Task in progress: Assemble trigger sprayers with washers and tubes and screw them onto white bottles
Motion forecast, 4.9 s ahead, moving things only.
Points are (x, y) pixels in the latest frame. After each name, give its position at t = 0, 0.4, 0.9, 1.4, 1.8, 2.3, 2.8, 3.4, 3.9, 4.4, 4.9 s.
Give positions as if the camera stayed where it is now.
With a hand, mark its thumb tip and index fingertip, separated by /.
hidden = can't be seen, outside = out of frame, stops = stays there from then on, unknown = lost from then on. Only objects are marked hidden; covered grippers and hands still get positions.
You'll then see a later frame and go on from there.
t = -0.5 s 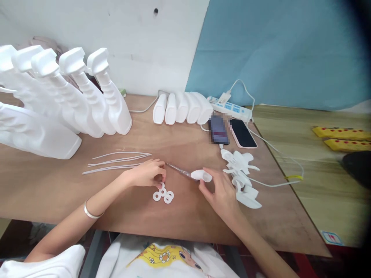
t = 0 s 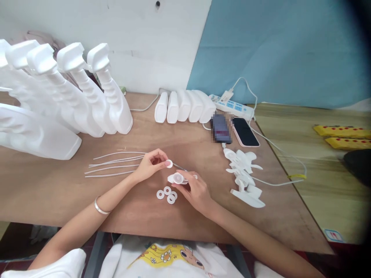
white ring washer: (169, 164) (172, 174) (173, 175) (173, 175) (173, 175) (173, 174) (172, 176) stops
thin white dip tube: (115, 167) (115, 167) (115, 167) (115, 167) (115, 167) (115, 167) (115, 167) (115, 167) (115, 167) (123, 168) (122, 171)
left hand: (170, 164)/(166, 162) (173, 173)/(171, 171) (172, 183)/(172, 178) (171, 179)/(171, 178) (171, 179)/(172, 180) (171, 183)/(173, 174) (175, 182)/(175, 177) (173, 180)/(173, 177) (142, 171)/(147, 167) (118, 178)/(118, 176) (118, 183)/(121, 175)
right hand: (176, 184)/(178, 172) (168, 181)/(175, 168) (174, 182)/(171, 178) (175, 180)/(172, 179) (177, 179)/(172, 180) (174, 183)/(177, 170) (174, 183)/(175, 174) (176, 184)/(176, 174) (174, 185)/(175, 175) (174, 184)/(174, 174) (174, 188)/(174, 178)

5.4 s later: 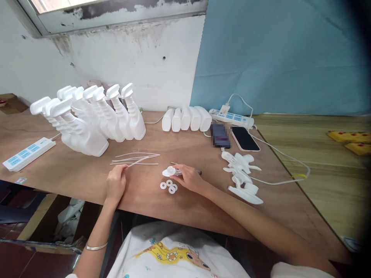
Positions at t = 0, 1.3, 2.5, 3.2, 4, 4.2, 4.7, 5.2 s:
thin white dip tube: (135, 163) (147, 151) (155, 143) (157, 153) (168, 150) (168, 161) (148, 162) (150, 167)
left hand: (127, 169)/(128, 168) (167, 166)/(165, 162) (167, 163)/(170, 164) (166, 165)/(172, 163) (171, 163)/(173, 162) (174, 167)/(174, 166) (173, 164)/(174, 167) (172, 166)/(173, 170)

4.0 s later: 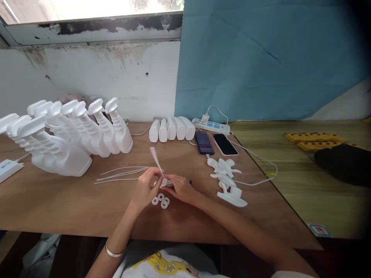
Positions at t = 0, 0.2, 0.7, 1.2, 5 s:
white trigger sprayer head: (166, 183) (162, 182) (165, 183) (166, 184) (169, 174)
thin white dip tube: (157, 162) (157, 173) (138, 176) (140, 182) (169, 145)
left hand: (161, 177)/(163, 175) (164, 180)/(164, 179) (163, 178)/(164, 180) (162, 179)/(164, 183) unknown
right hand: (164, 188)/(163, 179) (163, 188)/(163, 180) (164, 188)/(163, 179) (164, 189)/(164, 179) (172, 180)/(174, 168)

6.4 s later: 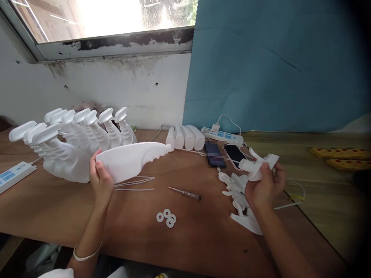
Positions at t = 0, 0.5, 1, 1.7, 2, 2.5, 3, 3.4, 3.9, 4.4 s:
white trigger sprayer head: (257, 166) (267, 171) (216, 192) (210, 196) (208, 202) (212, 199) (217, 200) (212, 172) (192, 137) (195, 136)
white plastic bottle: (129, 161) (128, 167) (154, 192) (150, 197) (147, 199) (149, 191) (148, 195) (155, 165) (146, 126) (147, 128)
left hand: (101, 161)/(102, 151) (99, 169)/(104, 159) (121, 177)/(128, 169) (119, 184)/(121, 179) (117, 185)/(117, 188) (116, 193)/(115, 187) (109, 192)/(112, 200) (129, 167)/(127, 154) (122, 125)/(126, 124) (119, 124)/(124, 129)
right hand: (265, 165)/(272, 164) (274, 170)/(279, 165) (222, 191)/(224, 178) (203, 206)/(207, 188) (201, 210)/(203, 196) (204, 200)/(207, 191) (205, 205)/(213, 189) (201, 175)/(211, 160) (183, 140)/(195, 127) (187, 139)/(194, 127)

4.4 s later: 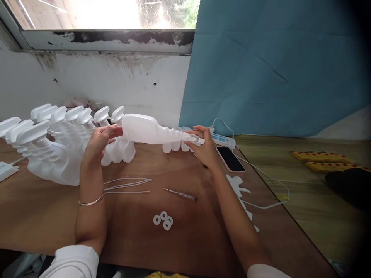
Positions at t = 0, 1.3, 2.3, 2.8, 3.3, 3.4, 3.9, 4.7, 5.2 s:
white trigger sprayer head: (194, 139) (197, 141) (198, 142) (197, 145) (201, 146) (200, 147) (205, 139) (210, 121) (181, 139)
white plastic bottle: (147, 130) (136, 124) (143, 131) (140, 132) (137, 134) (137, 136) (136, 136) (169, 164) (171, 172)
left hand: (117, 124)/(121, 129) (99, 122)/(92, 111) (112, 120)/(101, 130) (113, 122)/(112, 115) (121, 147)/(116, 121) (124, 149)/(117, 124) (134, 143)/(110, 123) (159, 180)/(158, 162) (174, 184)/(171, 160)
right hand: (186, 142)/(193, 130) (183, 145)/(195, 130) (187, 143)/(194, 131) (186, 144)/(193, 137) (188, 147)/(194, 137) (188, 148)/(191, 141) (192, 146)/(197, 132) (195, 130)/(196, 119) (169, 142)/(174, 143)

